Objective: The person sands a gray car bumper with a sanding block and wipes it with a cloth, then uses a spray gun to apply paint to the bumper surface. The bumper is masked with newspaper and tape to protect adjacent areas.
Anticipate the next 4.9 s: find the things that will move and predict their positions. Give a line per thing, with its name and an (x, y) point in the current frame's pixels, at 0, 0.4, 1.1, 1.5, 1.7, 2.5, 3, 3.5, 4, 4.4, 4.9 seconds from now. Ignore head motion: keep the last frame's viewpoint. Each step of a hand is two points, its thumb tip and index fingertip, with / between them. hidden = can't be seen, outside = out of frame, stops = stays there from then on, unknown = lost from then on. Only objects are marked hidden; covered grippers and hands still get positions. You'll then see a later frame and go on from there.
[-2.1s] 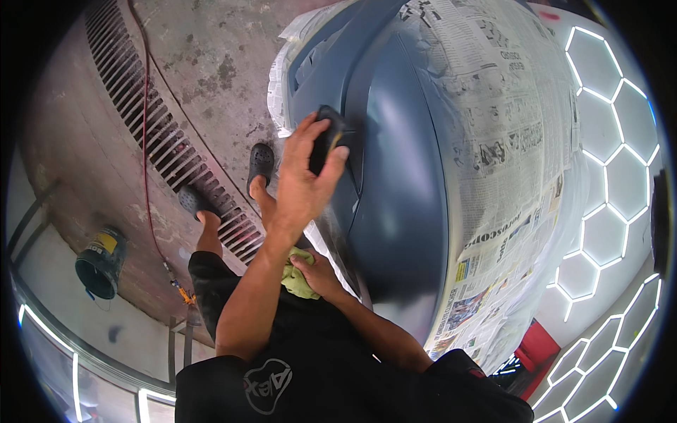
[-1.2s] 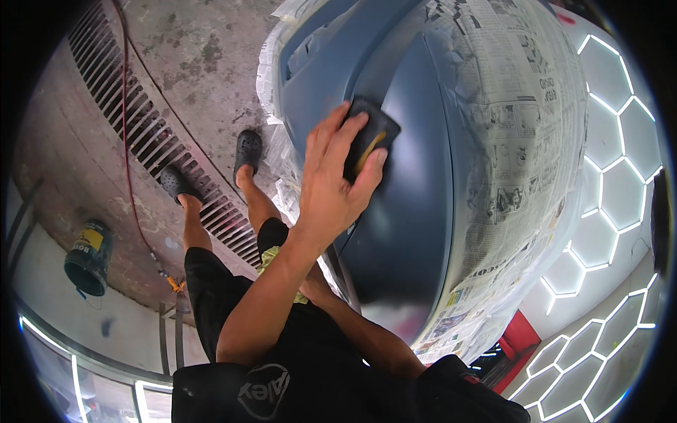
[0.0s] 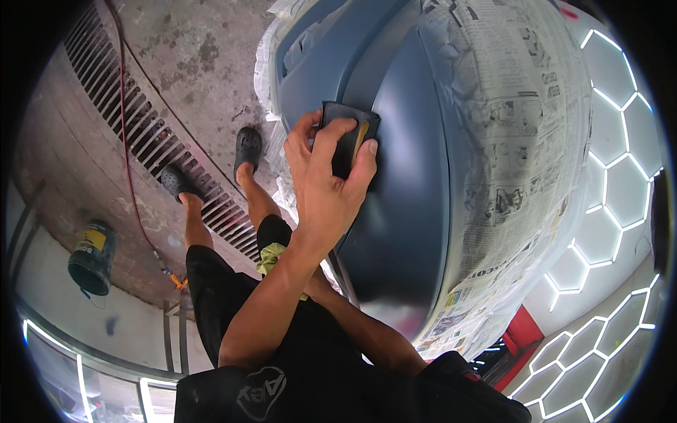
black sanding block: (348, 135) (354, 113) (359, 135) (367, 119) (374, 107) (365, 132) (377, 72) (175, 184) (204, 212) (204, 215) (304, 164)
yellow-green cloth: (274, 260) (272, 260) (279, 269) (296, 291) (298, 289) (282, 273) (289, 285) (394, 45) (391, 88) (292, 320) (300, 323)
left hand: (373, 140)/(351, 112) (375, 127)/(356, 99) (368, 150)/(344, 115) (381, 142)/(358, 100) (384, 136)/(362, 95) (379, 141)/(359, 103) (385, 85)/(363, 51) (180, 184)/(175, 174) (210, 215)/(197, 199) (210, 219)/(196, 201) (323, 178)/(302, 147)
right hand: (281, 257)/(281, 251) (279, 257)/(282, 253) (279, 257)/(282, 251) (280, 256)/(282, 253) (280, 256)/(282, 252) (279, 256)/(280, 253) (274, 268)/(272, 256) (418, 79)/(392, 42) (381, 144)/(366, 122) (316, 330)/(300, 312) (284, 317)/(283, 312)

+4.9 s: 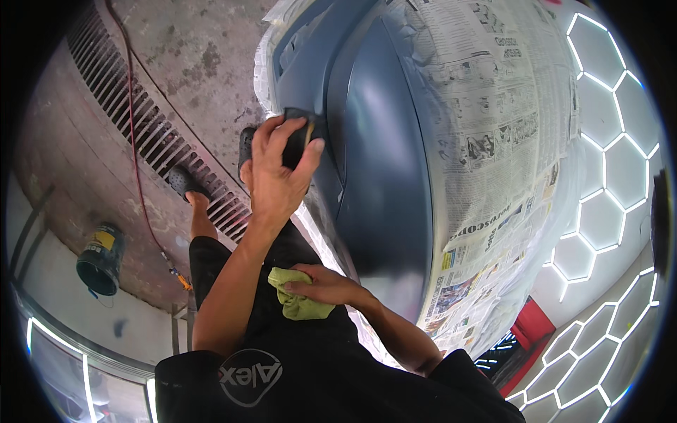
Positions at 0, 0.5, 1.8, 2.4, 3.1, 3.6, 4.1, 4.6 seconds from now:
black sanding block: (298, 135) (331, 114) (334, 109) (339, 116) (117, 301) hidden hidden hidden
yellow-green cloth: (300, 295) (302, 294) (301, 293) (301, 299) (224, 298) (119, 187) (215, 89) (291, 118)
left hand: (315, 146)/(296, 121) (350, 115)/(332, 93) (353, 108)/(335, 86) (350, 110)/(331, 89) (103, 292)/(103, 281) unknown
right hand: (284, 287)/(285, 286) (284, 281)/(285, 278) (285, 281)/(285, 278) (286, 279)/(284, 278) (270, 282)/(208, 246) (152, 99)/(103, 129) (264, 83)/(248, 72) (309, 142)/(310, 148)

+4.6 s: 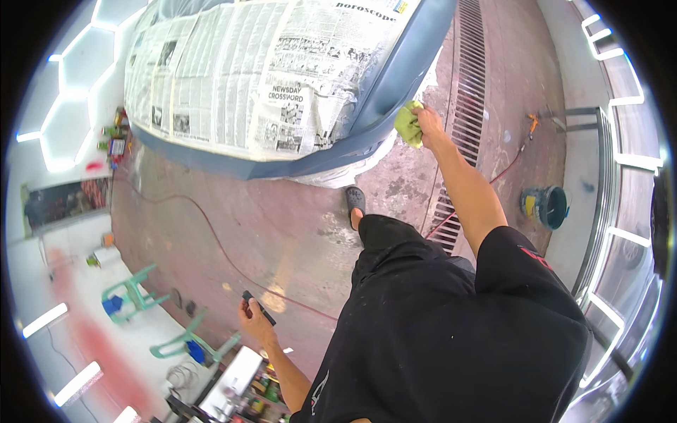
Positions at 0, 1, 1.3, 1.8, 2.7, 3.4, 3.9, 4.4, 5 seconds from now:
black sanding block: (258, 308) (227, 232) (244, 206) (283, 214) (363, 220) (377, 140) (380, 127) (377, 131) (386, 125)
yellow-green cloth: (409, 123) (354, 201) (312, 239) (286, 254) (343, 238) (293, 234) (287, 234) (290, 235) (303, 226)
left hand: (252, 300)/(247, 299) (225, 225)/(224, 221) (247, 196)/(253, 189) (281, 214)/(289, 188) (349, 234)/(357, 223) (303, 232)/(304, 219) (301, 230)/(298, 220) (301, 230)/(305, 217) (305, 225)/(310, 212)
right hand: (413, 108)/(412, 104) (370, 172)/(363, 180) (306, 209)/(310, 213) (296, 223)/(289, 229) (373, 218)/(371, 219) (363, 135)/(386, 136) (365, 124)/(387, 123) (365, 125)/(386, 124) (373, 121)/(393, 119)

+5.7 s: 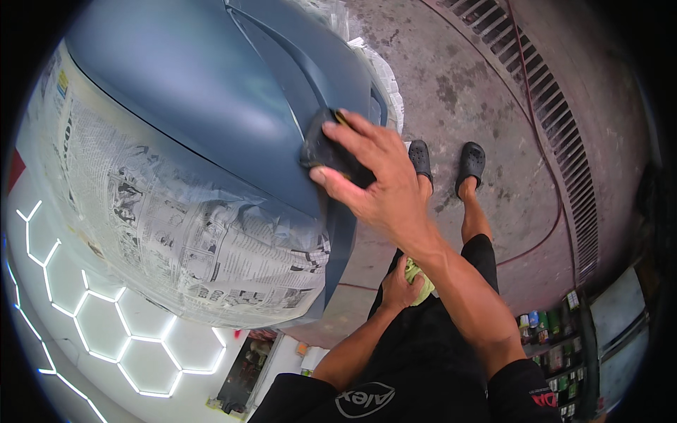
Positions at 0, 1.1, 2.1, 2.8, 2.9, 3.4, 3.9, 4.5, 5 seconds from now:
black sanding block: (338, 149) (537, 259) (558, 257) (544, 294) (558, 297) (559, 304) (638, 245) hidden hidden
yellow-green cloth: (418, 281) (234, 121) (271, 155) (358, 239) (358, 233) (419, 126) (521, 64) hidden hidden
left hand: (419, 275)/(409, 252) (288, 100)/(268, 75) (308, 170)/(282, 136) (369, 299)/(354, 266) (371, 297)/(359, 266) (576, 220)/(555, 165) unknown
right hand: (320, 180)/(331, 129) (544, 252)/(546, 237) (567, 251)/(568, 232) (551, 293)/(554, 267) (560, 304)/(563, 279) (572, 293)/(565, 291) (648, 233)/(640, 230) unknown

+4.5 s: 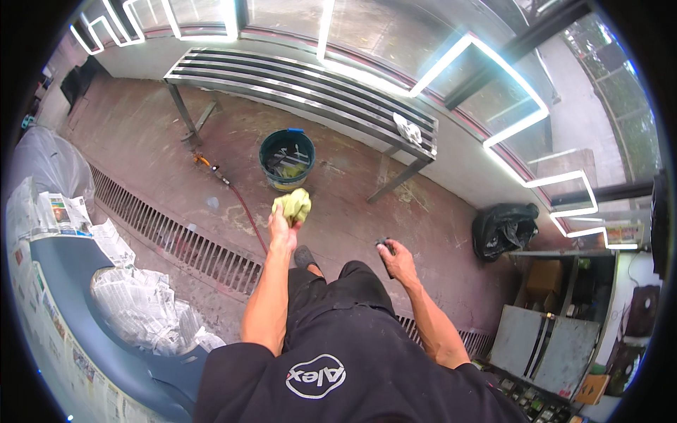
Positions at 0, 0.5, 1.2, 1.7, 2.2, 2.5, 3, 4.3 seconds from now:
black sanding block: (386, 255) (385, 131) hidden hidden hidden hidden hidden hidden
yellow-green cloth: (293, 206) (293, 161) stops
orange spray gun with gray cup and red hose: (200, 159) (200, 159) (200, 159) (200, 159) (200, 159) (205, 161) (191, 159) (150, 387)
left hand: (283, 203)/(291, 201) (257, 309)/(257, 312) (263, 241)/(261, 247) (270, 149)/(271, 151) (256, 146)/(251, 149) (254, 145)/(251, 146) (245, 153)/(242, 152) (230, 316)/(225, 306)
right hand: (382, 247)/(389, 243) (393, 116)/(382, 121) (308, 162)/(320, 170) (243, 146)/(247, 150) (231, 154)/(239, 154) (220, 155)/(225, 157) (215, 157)/(217, 157) (178, 325)/(191, 327)

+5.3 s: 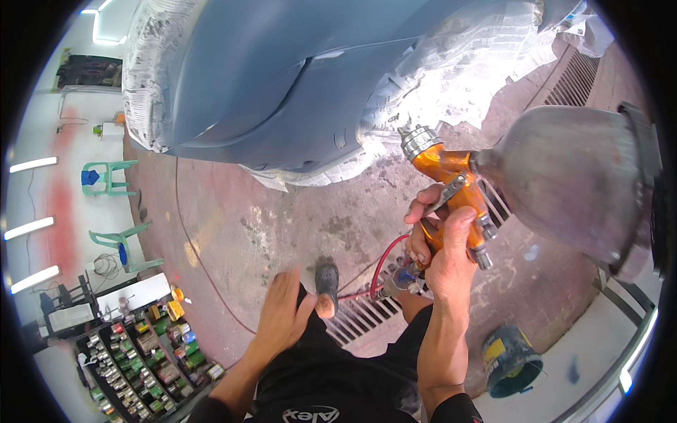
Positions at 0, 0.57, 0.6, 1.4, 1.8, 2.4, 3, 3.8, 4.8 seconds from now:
orange spray gun with gray cup and red hose: (463, 182) (424, 215) (422, 212) (435, 216) (429, 214) (420, 219) (420, 206) (421, 212) (385, 215)
left hand: (312, 297)/(291, 270) (348, 109)/(322, 67) (349, 114)/(325, 73) (426, 81)/(455, 55) (291, 224)/(282, 211) (368, 135)/(340, 94) (305, 215)/(278, 200) (382, 131)/(383, 93) (358, 115)/(364, 77)
right hand: (474, 204)/(423, 197) (445, 218)/(416, 195) (441, 216)/(412, 194) (428, 235)/(403, 209) (433, 232)/(404, 199) (425, 229)/(396, 203) (422, 225)/(399, 192) (416, 241)/(393, 202) (398, 221)/(377, 198)

